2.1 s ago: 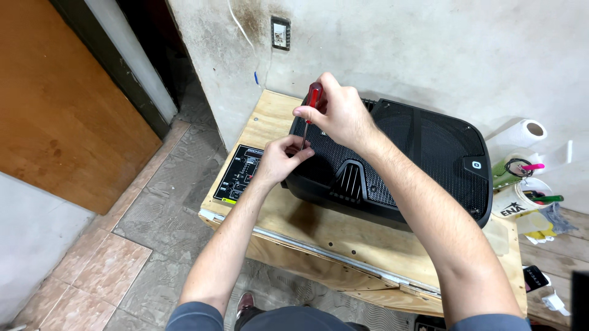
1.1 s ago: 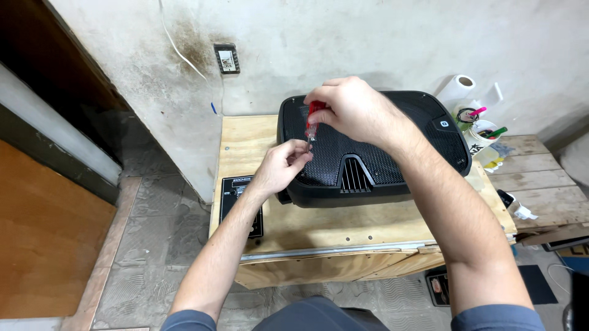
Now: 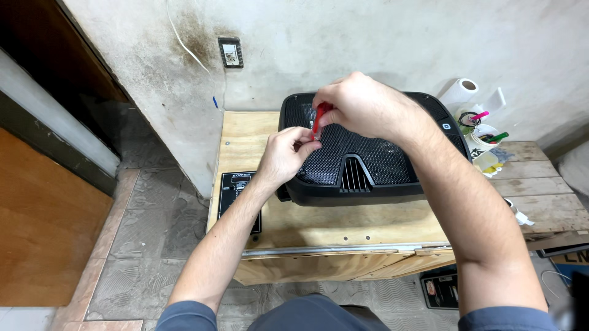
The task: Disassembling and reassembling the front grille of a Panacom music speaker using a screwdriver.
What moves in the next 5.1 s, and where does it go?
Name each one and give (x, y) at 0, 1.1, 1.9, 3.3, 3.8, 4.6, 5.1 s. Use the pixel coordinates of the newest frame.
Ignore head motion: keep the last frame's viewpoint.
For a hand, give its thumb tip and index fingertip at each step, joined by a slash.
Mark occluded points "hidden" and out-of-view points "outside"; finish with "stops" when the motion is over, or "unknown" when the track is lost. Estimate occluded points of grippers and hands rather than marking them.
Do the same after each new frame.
left hand: (319, 144)/(316, 136) (315, 145)/(315, 144) (310, 148)/(316, 149) (310, 152)/(318, 153) (309, 153)/(317, 155) (311, 157)/(317, 160) (309, 156)/(316, 160)
right hand: (321, 123)/(313, 110) (306, 117)/(324, 104) (295, 110)/(318, 112) (294, 117)/(318, 113) (300, 121)/(319, 110) (298, 117)/(326, 115) (303, 118)/(324, 111)

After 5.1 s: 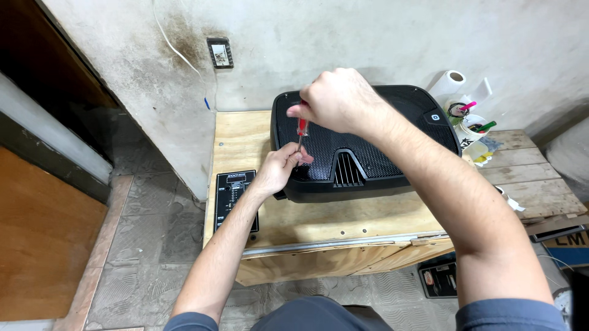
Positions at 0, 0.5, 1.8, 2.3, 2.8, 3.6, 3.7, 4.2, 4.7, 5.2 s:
left hand: (302, 152)/(309, 156) (301, 153)/(307, 157) (302, 156)/(308, 157) (291, 105)/(286, 87) (299, 88)/(312, 99) (322, 87)/(312, 111) (334, 106)/(312, 121) (325, 109)/(301, 99) (327, 92)/(316, 118) (322, 88)/(310, 112)
right hand: (294, 113)/(314, 106) (303, 118)/(296, 104) (301, 130)/(300, 110) (292, 140)/(294, 133) (293, 164)/(294, 164) (290, 167)/(290, 166) (288, 164)/(285, 162) (294, 165)/(295, 166) (289, 163)/(287, 162) (290, 166)/(289, 164)

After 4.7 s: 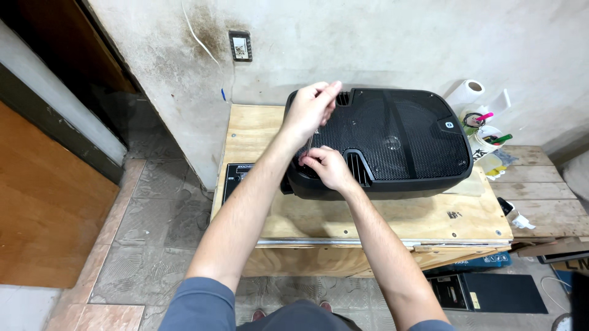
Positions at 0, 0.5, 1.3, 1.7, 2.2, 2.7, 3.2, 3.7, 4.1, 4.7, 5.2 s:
red-handled screwdriver: (313, 131) (314, 135) (312, 128) (310, 129) (315, 131) (360, 109) (395, 122) (399, 123) (403, 131) (404, 136) (401, 132)
left hand: (347, 89)/(334, 113) (342, 84)/(328, 107) (332, 89)/(324, 112) (321, 89)/(321, 111) (330, 94)/(328, 115) (394, 68)/(379, 85) (424, 80)/(416, 97) (429, 84)/(417, 99) (440, 96)/(433, 112) (439, 101)/(428, 112) (437, 106)/(427, 118)
right hand: (302, 157)/(300, 156) (302, 161)/(301, 158) (308, 166)/(306, 167) (307, 164)/(304, 167) (305, 162)/(303, 162) (346, 149)/(339, 154) (383, 156)/(377, 164) (381, 157)/(379, 166) (380, 163)/(379, 166) (380, 173)/(375, 170) (380, 166)/(375, 162)

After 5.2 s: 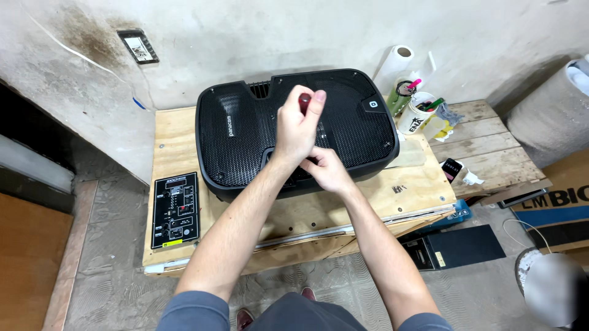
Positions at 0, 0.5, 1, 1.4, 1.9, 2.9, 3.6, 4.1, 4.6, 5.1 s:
red-handled screwdriver: (305, 125) (300, 123) (349, 131) (431, 147) (463, 118) (435, 105) (416, 104) (413, 100) (414, 106) (410, 107)
left hand: (323, 94)/(320, 108) (307, 141)/(305, 144) (325, 158)/(329, 145) (385, 164)/(381, 159) (388, 149)/(392, 134) (388, 150)/(386, 143) (393, 143)/(393, 137) (391, 142)/(390, 139) (398, 141)/(393, 139) (397, 142)/(393, 143)
right hand: (299, 162)/(292, 158) (298, 157)/(296, 156) (325, 156)/(332, 126) (424, 144)/(428, 130) (479, 101)/(476, 101) (430, 89)/(426, 95) (410, 97)/(412, 96) (436, 74)/(425, 57) (421, 86)/(424, 74) (428, 89)/(423, 78)

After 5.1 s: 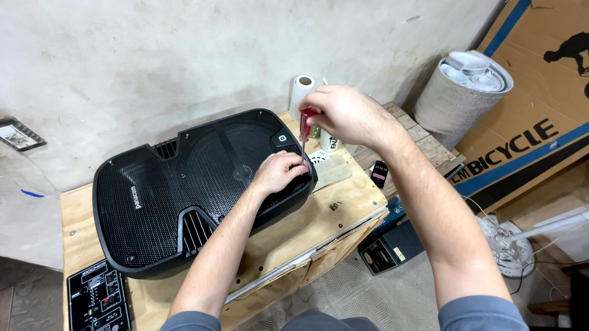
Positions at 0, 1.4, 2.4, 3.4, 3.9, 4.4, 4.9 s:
right hand: (307, 120)/(300, 111) (303, 127)/(291, 115) (304, 127)/(297, 110) (302, 127)/(305, 120) (301, 132)/(298, 113) (284, 123)/(315, 120) (292, 121)/(316, 122)

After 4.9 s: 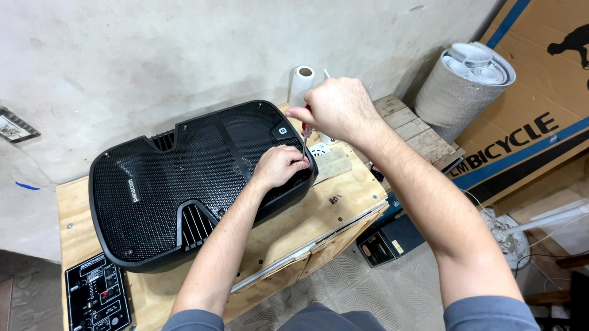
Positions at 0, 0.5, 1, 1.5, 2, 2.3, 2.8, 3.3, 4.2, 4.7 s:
right hand: (294, 113)/(318, 114) (289, 116)/(315, 110) (303, 116)/(307, 108) (303, 121)/(303, 114) (300, 128)/(300, 117) (288, 121)/(317, 119) (293, 114)/(322, 116) (306, 123)/(310, 116) (299, 103)/(305, 129) (308, 107)/(309, 133)

